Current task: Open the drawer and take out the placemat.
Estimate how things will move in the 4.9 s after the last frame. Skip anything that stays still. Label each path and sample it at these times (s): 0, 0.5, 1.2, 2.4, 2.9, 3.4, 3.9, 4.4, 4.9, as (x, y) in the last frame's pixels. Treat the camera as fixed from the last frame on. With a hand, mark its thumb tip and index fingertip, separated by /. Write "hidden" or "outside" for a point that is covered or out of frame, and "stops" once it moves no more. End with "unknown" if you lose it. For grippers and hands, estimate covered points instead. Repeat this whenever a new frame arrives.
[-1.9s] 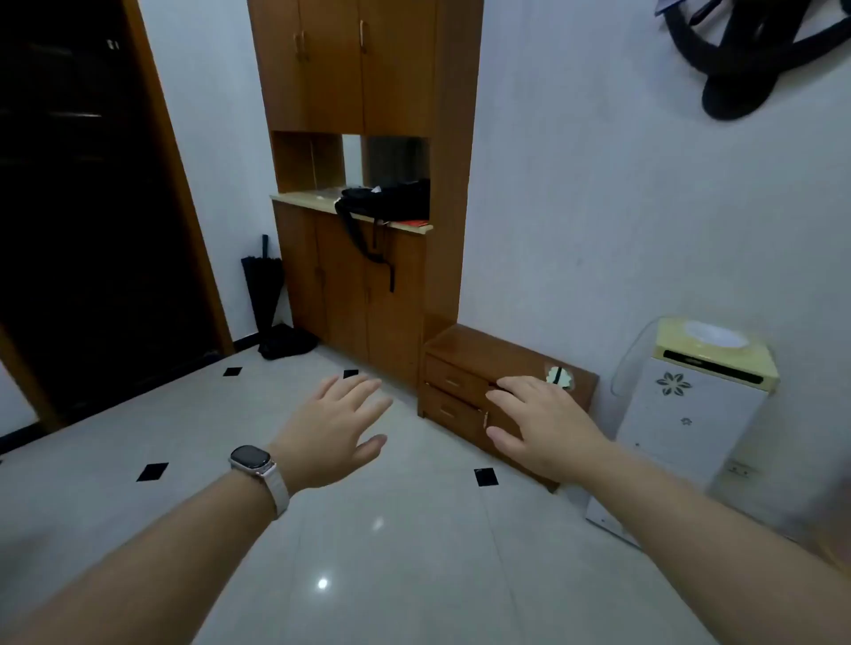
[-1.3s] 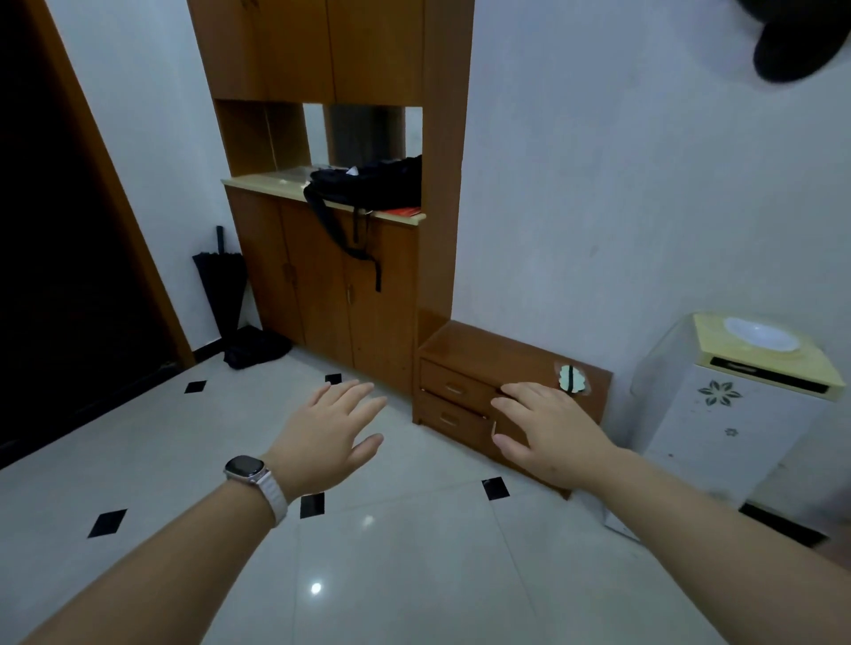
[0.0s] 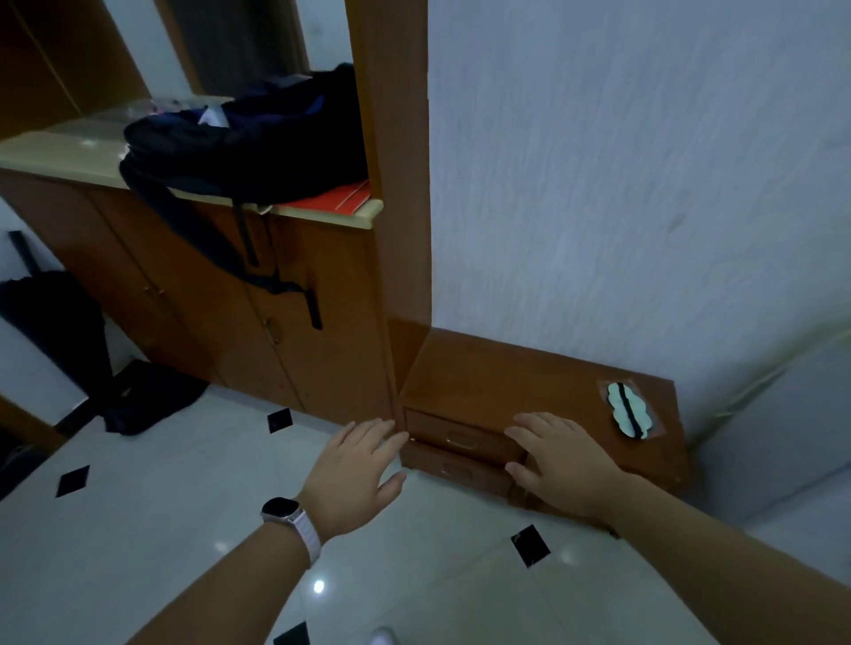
wooden drawer with brass handle: (460, 438) (460, 438) (460, 438) (459, 447) (455, 462) (452, 479) (450, 482) stops
left hand: (400, 475)/(398, 446) (386, 440)/(393, 418) (435, 460)/(438, 447) (440, 456)/(444, 429) (437, 477)/(437, 452) (429, 496)/(432, 470) (431, 488)/(431, 465) (445, 458)/(446, 434) (443, 471)/(447, 442)
right hand: (505, 461)/(503, 426) (471, 437)/(479, 416) (467, 465)/(472, 451) (454, 479)/(459, 461) (450, 503)/(454, 482) (444, 522)/(448, 500) (447, 504)/(447, 488) (469, 476)/(471, 450) (465, 488)/(459, 463)

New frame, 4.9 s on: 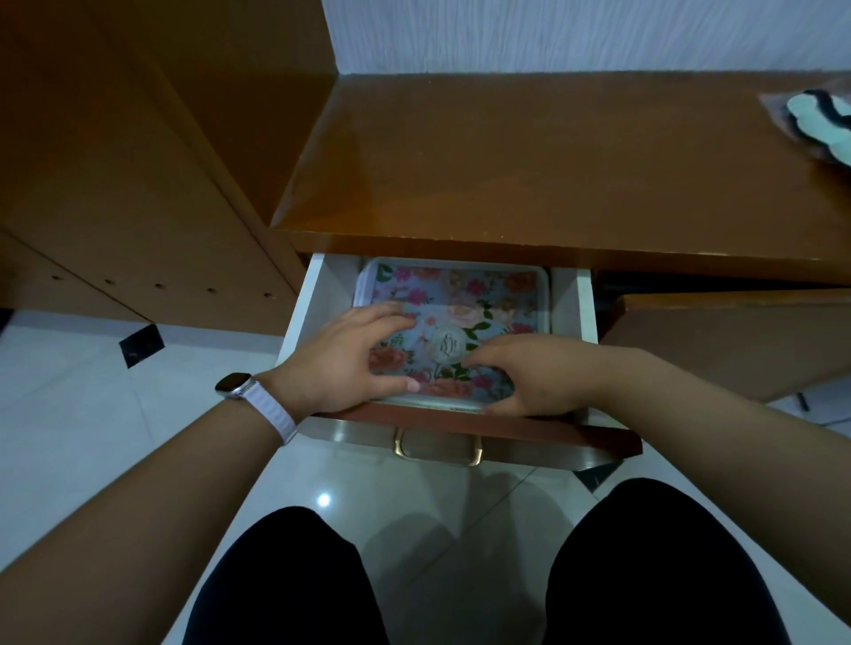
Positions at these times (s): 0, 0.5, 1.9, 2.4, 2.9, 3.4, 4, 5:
blue floral placemat stack: (448, 343) (451, 343) (416, 350) (419, 392) (438, 392) (311, 376) (303, 388) (273, 417)
left hand: (416, 382)/(413, 312) (429, 402)/(435, 330) (318, 389)/(306, 369) (274, 382)/(301, 404) (329, 453)/(330, 400) (188, 494)/(162, 430) (190, 421)/(154, 400) (163, 485)/(158, 447)
right hand: (478, 410)/(453, 355) (475, 404)/(451, 364) (509, 378)/(491, 362) (544, 459)/(520, 448) (550, 521)/(538, 478) (441, 402)/(455, 357) (391, 387)/(390, 316) (448, 373)/(449, 353)

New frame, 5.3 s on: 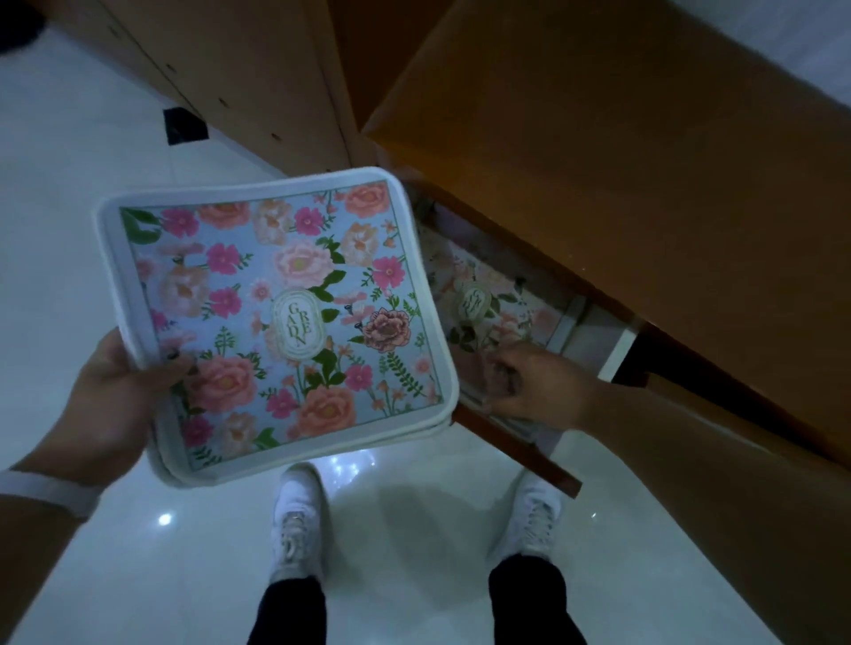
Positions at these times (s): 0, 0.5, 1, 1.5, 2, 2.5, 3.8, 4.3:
blue floral placemat stack: (290, 323) (286, 326) (296, 328) (296, 328) (297, 328) (293, 337) (333, 439) hidden
pink floral placemat: (481, 306) (494, 295) (479, 295) (476, 300) (483, 302) (487, 307) outside (290, 328)
left hand: (188, 361)/(190, 317) (196, 368)/(191, 328) (203, 371)/(197, 333) (203, 370)/(199, 333) (208, 371)/(200, 333) (196, 384)/(192, 342) (211, 385)/(228, 381) (185, 363)/(226, 367)
right hand: (479, 403)/(484, 367) (480, 411)/(466, 368) (487, 401)/(449, 365) (494, 403)/(456, 389) (495, 396)/(487, 365) (508, 373)/(499, 360) (490, 262)/(467, 222) (451, 457)/(429, 440)

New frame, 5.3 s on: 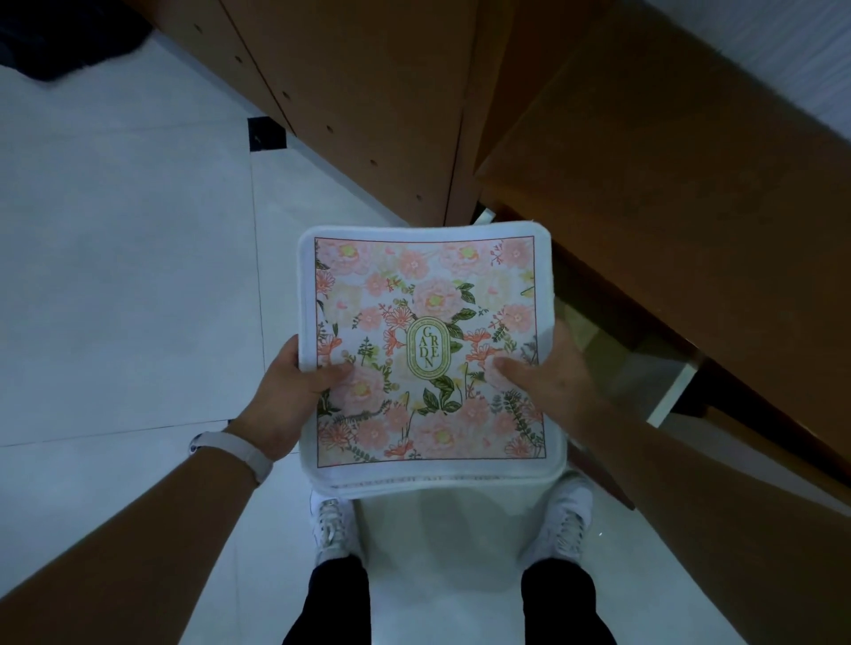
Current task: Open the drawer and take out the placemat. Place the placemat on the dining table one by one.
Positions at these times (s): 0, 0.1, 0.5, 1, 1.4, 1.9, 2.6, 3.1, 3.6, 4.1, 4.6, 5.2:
pink floral placemat: (428, 348) (427, 349) (393, 390) outside hidden hidden hidden hidden hidden hidden hidden hidden
left hand: (351, 368)/(342, 341) (348, 367)/(340, 342) (291, 419)/(279, 388) unknown
right hand: (494, 361)/(523, 328) (500, 365)/(525, 329) (500, 410)/(524, 346) (493, 632)/(531, 396) unknown

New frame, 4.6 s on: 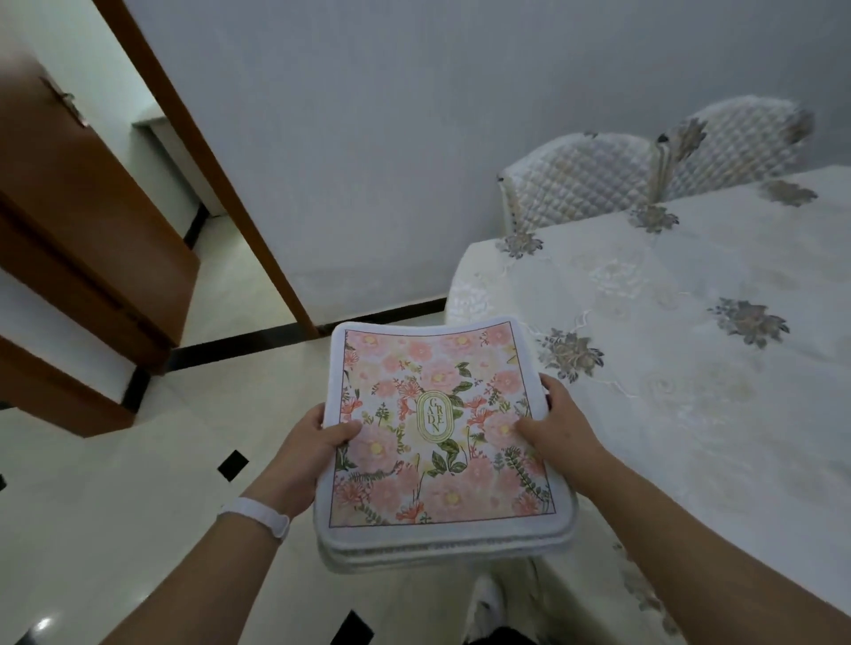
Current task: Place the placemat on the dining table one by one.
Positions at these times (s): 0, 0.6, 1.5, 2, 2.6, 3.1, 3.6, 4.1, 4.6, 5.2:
pink floral placemat: (436, 419) (572, 351) (601, 352) (598, 345) (601, 350) (660, 451) outside hidden hidden hidden
left hand: (359, 422)/(355, 412) (517, 314)/(519, 307) (573, 311)/(578, 304) (570, 303)/(583, 293) (572, 312)/(592, 294) (621, 382)/(648, 359) outside outside unknown
right hand: (514, 422)/(526, 377) (632, 402)/(669, 380) (614, 421)/(642, 418) (609, 414)/(620, 411) (622, 417)/(651, 419) (687, 567)/(728, 574) outside unknown

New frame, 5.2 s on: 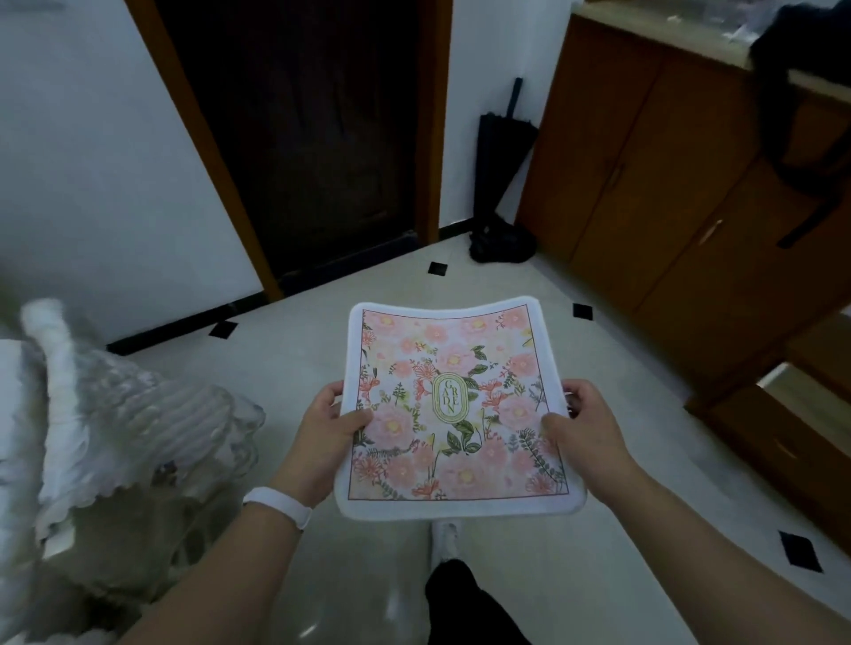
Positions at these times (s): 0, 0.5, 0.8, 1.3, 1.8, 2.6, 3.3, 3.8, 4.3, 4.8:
pink floral placemat: (451, 398) (346, 263) (292, 231) (168, 167) (46, 189) outside outside outside outside outside
left hand: (368, 413)/(363, 393) (279, 280)/(271, 273) (237, 254)/(230, 247) (116, 196)/(106, 186) outside outside outside outside outside outside
right hand: (545, 416)/(550, 392) (418, 261)/(414, 244) (356, 222)/(350, 205) (233, 155)/(223, 138) (111, 167)/(93, 153) outside outside outside outside outside

